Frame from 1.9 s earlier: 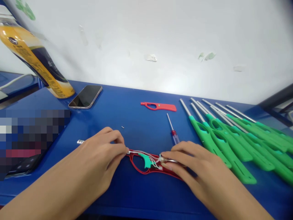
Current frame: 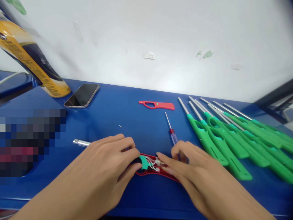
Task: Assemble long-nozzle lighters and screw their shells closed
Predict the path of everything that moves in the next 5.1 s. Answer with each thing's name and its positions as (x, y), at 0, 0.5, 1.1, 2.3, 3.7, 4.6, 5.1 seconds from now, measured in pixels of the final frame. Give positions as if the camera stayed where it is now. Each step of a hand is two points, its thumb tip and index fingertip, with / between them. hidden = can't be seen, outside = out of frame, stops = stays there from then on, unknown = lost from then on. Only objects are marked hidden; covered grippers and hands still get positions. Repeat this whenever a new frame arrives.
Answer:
red lighter shell half: (157, 105) (157, 105) (157, 105) (157, 105) hidden (164, 148) (153, 166)
left hand: (139, 157)/(140, 166) (126, 152)/(137, 165) stops
right hand: (172, 165)/(157, 163) (171, 166)/(155, 151) (169, 164)/(154, 162) (172, 167)/(155, 166) unknown

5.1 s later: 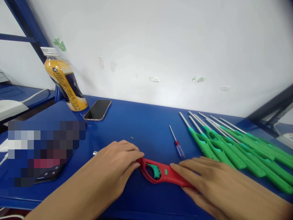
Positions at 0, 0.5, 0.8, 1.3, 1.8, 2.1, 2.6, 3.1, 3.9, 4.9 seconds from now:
red long-nozzle lighter: (154, 172) (153, 172) (153, 171) (154, 172) (154, 171) (154, 168) (157, 163) (168, 161) (169, 164) (157, 165)
red lighter shell half: (165, 173) (164, 173) (163, 172) (163, 173) (163, 172) (164, 170) (168, 165) (183, 162) (182, 164) hidden
left hand: (136, 158)/(145, 160) (131, 159)/(140, 166) (130, 159)/(139, 166) (130, 157)/(140, 167) (132, 155)/(137, 170) (125, 156)/(137, 149) (130, 150)/(136, 153) (143, 146)/(156, 143) (144, 152)/(156, 152) (129, 138)/(133, 134)
right hand: (186, 180)/(177, 180) (185, 180)/(173, 177) (186, 178)/(173, 176) (188, 174)/(171, 176) (182, 182)/(168, 167) (182, 179)/(169, 166) (178, 171)/(168, 165) (188, 168)/(182, 150) (185, 168)/(175, 153) (183, 149)/(173, 143)

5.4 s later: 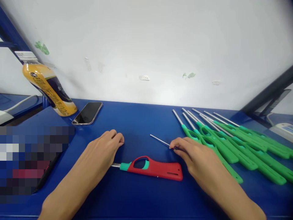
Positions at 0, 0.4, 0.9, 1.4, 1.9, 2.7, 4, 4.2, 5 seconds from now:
red long-nozzle lighter: (146, 166) (146, 166) (146, 166) (146, 166) (151, 169) (140, 164) stops
purple-handled screwdriver: (172, 146) (191, 133) (199, 142) (191, 143) (191, 145) (210, 148) (194, 145) (192, 150) (194, 147)
tiny metal screw: (131, 144) (140, 148) (152, 153) (155, 154) (156, 158) hidden hidden hidden hidden
left hand: (119, 140)/(120, 147) (132, 141)/(139, 139) (148, 151)/(153, 156) (149, 153)/(157, 159) (149, 156)/(161, 152) (176, 164)/(186, 163) (163, 169)/(172, 164) stops
right hand: (179, 148)/(170, 149) (198, 133)/(198, 127) (208, 132)/(207, 121) (199, 137)/(198, 125) (198, 143)/(201, 136) (198, 154)/(189, 139) (185, 147)/(181, 136) (190, 147)/(178, 133) (185, 148)/(183, 136)

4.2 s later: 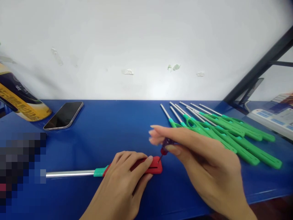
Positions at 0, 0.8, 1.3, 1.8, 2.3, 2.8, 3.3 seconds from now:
right hand: (168, 145)/(152, 131) (163, 146)/(158, 133) (168, 145)/(153, 133) (166, 146)/(154, 133) (169, 146)/(152, 135) (169, 146)/(158, 139) (172, 141)/(160, 137)

